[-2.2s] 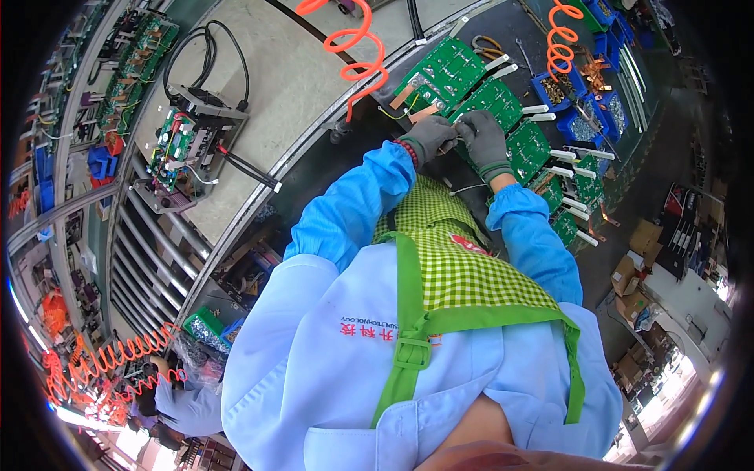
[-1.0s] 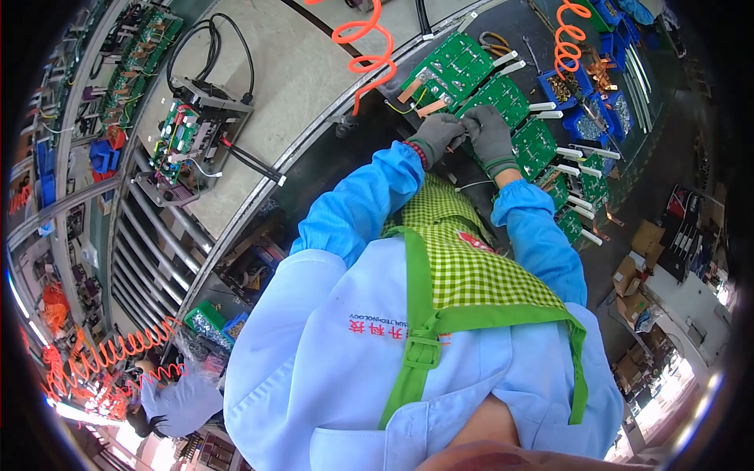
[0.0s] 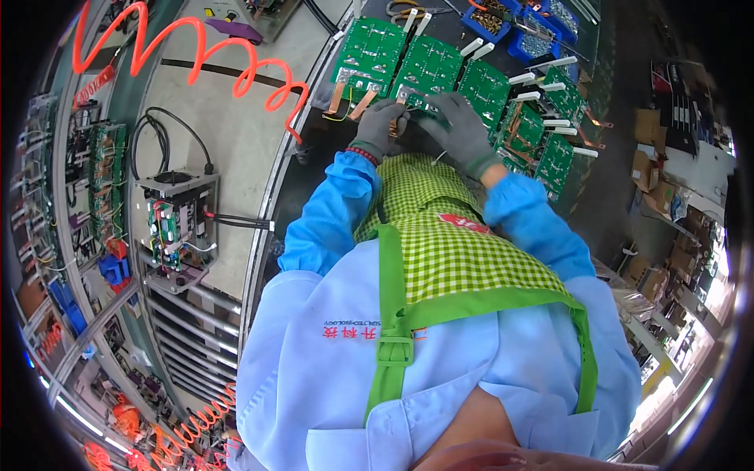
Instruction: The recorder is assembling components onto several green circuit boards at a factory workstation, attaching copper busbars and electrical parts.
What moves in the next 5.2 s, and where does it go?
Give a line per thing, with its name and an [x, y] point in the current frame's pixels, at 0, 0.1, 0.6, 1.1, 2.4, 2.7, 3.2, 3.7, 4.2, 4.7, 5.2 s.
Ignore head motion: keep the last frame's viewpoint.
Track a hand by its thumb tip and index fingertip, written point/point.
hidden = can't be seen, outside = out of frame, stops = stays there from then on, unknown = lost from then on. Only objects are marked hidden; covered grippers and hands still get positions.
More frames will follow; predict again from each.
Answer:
bent copper busbar strip: hidden hidden [512, 152] [519, 156] [467, 106] [464, 99] [465, 110] [437, 120] [432, 146] [421, 144] [405, 150]
left hand: [399, 109]/[401, 103] [400, 114]/[400, 108] [393, 150]/[401, 150] [426, 147]/[432, 143] [422, 123]/[423, 121] [422, 122]/[424, 120] [430, 123]/[434, 120] [419, 119]/[430, 115] [434, 118]/[435, 125] [425, 120]/[424, 130] [409, 123]/[411, 129]
right hand: [429, 121]/[433, 104] [459, 143]/[464, 126] [526, 146]/[529, 136] [541, 151]/[538, 143] [489, 129]/[478, 127] [481, 102]/[479, 93] [463, 115]/[460, 103] [438, 148]/[434, 140] [438, 156]/[433, 143] [585, 73]/[584, 71] [553, 67]/[552, 60]

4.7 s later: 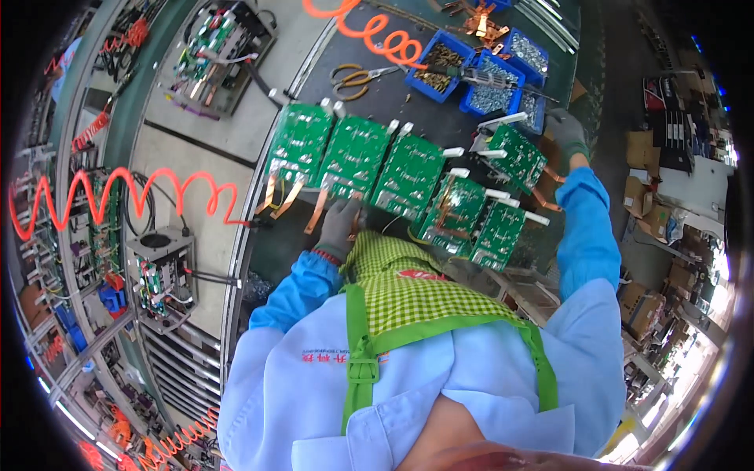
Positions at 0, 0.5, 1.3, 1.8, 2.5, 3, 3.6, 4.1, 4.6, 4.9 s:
bent copper busbar strip: [355, 221] [343, 225] [349, 218] [353, 216] [365, 213] [362, 212] [367, 211] [366, 211] [368, 208] [369, 205]
left hand: [357, 199]/[358, 207] [343, 200]/[347, 206] [347, 199]/[352, 204] [354, 194]/[357, 201] [366, 192]/[369, 197] [364, 188]/[369, 196] [367, 190]/[372, 195] [371, 202]/[371, 198] [369, 194]/[376, 194] [368, 190]/[373, 190]
right hand: [548, 117]/[548, 113] [517, 109]/[517, 100] [491, 100]/[491, 101] [521, 65]/[522, 61] [363, 188]/[362, 176] [367, 184]/[367, 177] [366, 185]/[364, 179] [367, 188]/[362, 181] [367, 187]/[375, 177] [368, 194]/[372, 177]

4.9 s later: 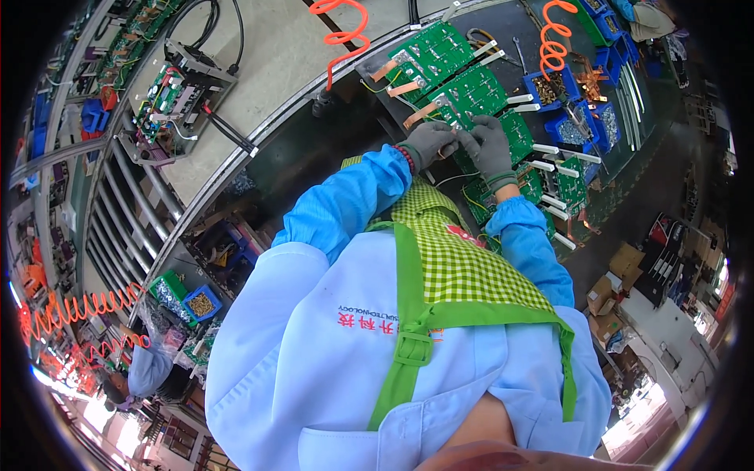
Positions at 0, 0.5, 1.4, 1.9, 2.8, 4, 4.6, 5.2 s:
bent copper busbar strip: hidden hidden [498, 206] [503, 209] [497, 174] [455, 169] [445, 168] [438, 172]
left hand: [454, 136]/[456, 139] [443, 151]/[441, 145] [450, 158]/[455, 157] [457, 148]/[460, 149] [454, 143]/[460, 147] [472, 168]/[468, 157] [459, 154]/[456, 158] [456, 155]/[452, 157]
right hand: [460, 137]/[469, 127] [454, 157]/[466, 143] [506, 219]/[513, 219] [512, 219]/[517, 219] [508, 175]/[499, 169] [472, 221]/[473, 210] [588, 206]/[590, 200] [578, 172]/[578, 167]

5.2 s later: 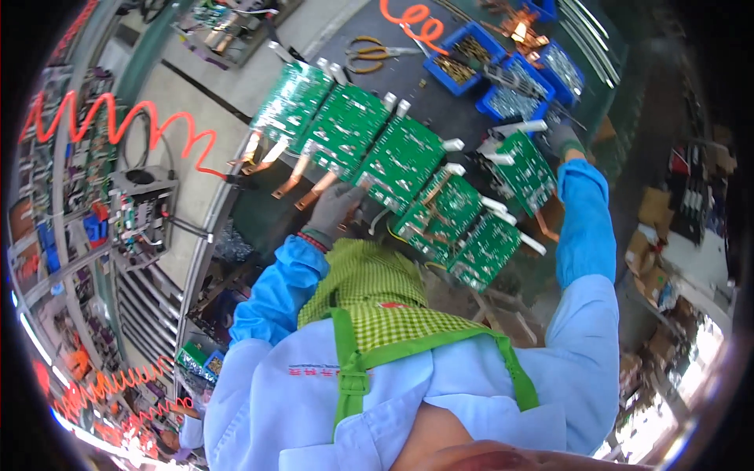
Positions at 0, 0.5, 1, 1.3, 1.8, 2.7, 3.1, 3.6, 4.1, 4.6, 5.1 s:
bent copper busbar strip: [350, 215] [343, 220] [339, 213] [340, 211] [341, 217] [362, 209] [365, 206] [371, 205] stops
left hand: [362, 191]/[363, 192] [355, 189]/[351, 202] [349, 191]/[345, 200] [351, 190]/[347, 195] [353, 191]/[349, 202] [366, 190]/[368, 195] [369, 185]/[372, 189] [372, 185]/[376, 194] [375, 201]/[378, 194] [372, 190]/[379, 191] [373, 188]/[376, 195]
right hand: [545, 134]/[543, 128] [539, 130]/[541, 127] [531, 107]/[527, 99] [502, 106]/[499, 104] [510, 107]/[508, 106] [364, 185]/[368, 176] [370, 179]/[381, 170] [376, 180]/[376, 171] [369, 185]/[370, 177] stops

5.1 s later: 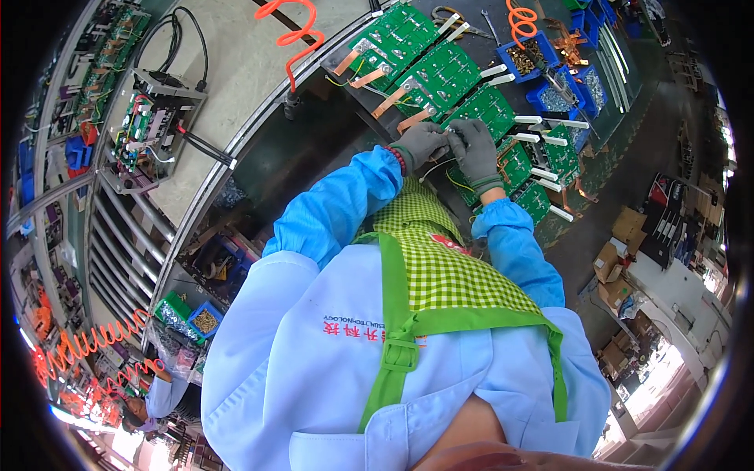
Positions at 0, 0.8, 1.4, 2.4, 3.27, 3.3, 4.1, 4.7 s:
bent copper busbar strip: hidden hidden hidden hidden [379, 185] [379, 185] [450, 262] [517, 247]
left hand: [448, 137]/[446, 145] [448, 138]/[449, 141] [447, 142]/[448, 145] [380, 170]/[384, 172] [359, 201]/[358, 201] [357, 199]/[355, 198] [396, 233]/[389, 233] [429, 170]/[431, 171]
right hand: [453, 135]/[456, 127] [453, 135]/[455, 128] [452, 134]/[457, 131] [519, 273]/[519, 271] [366, 182]/[370, 184] [365, 178]/[368, 180] [438, 265]/[443, 266] [506, 284]/[511, 278]

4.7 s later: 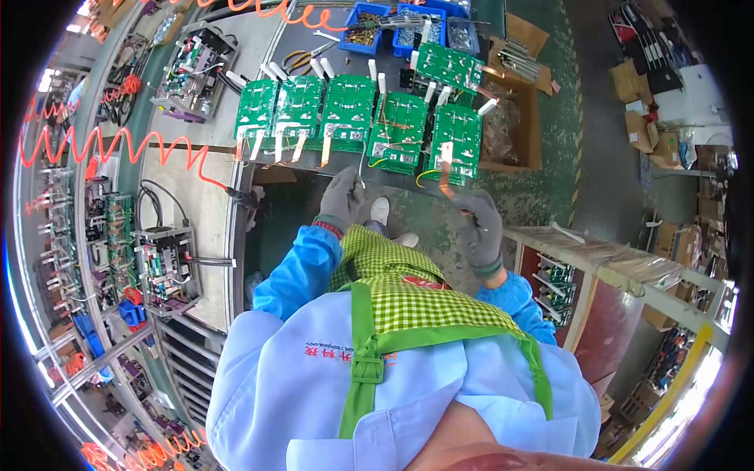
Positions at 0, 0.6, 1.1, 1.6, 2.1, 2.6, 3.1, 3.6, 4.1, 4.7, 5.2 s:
bent copper busbar strip: [445, 170] [388, 157] [364, 145] [370, 172] [363, 171] [361, 177] [366, 168] [370, 162] [370, 149] [369, 158] [369, 165]
left hand: [349, 172]/[353, 172] [364, 145]/[368, 144] [362, 150]/[371, 145] [367, 140]/[374, 150] [362, 150]/[366, 156] [361, 152]/[363, 159] [363, 147]/[368, 153] [368, 142]/[369, 151] [361, 134]/[366, 144] [373, 128]/[376, 138] [374, 152]/[372, 145]
right hand: [458, 210]/[459, 201] [395, 174]/[394, 168] [367, 160]/[366, 155] [364, 174]/[362, 165] [472, 37]/[470, 32] [459, 43]/[460, 41] [462, 41]/[458, 40] [436, 41]/[432, 38] [467, 31]/[464, 27] [446, 16]/[444, 15] [362, 126]/[352, 119]

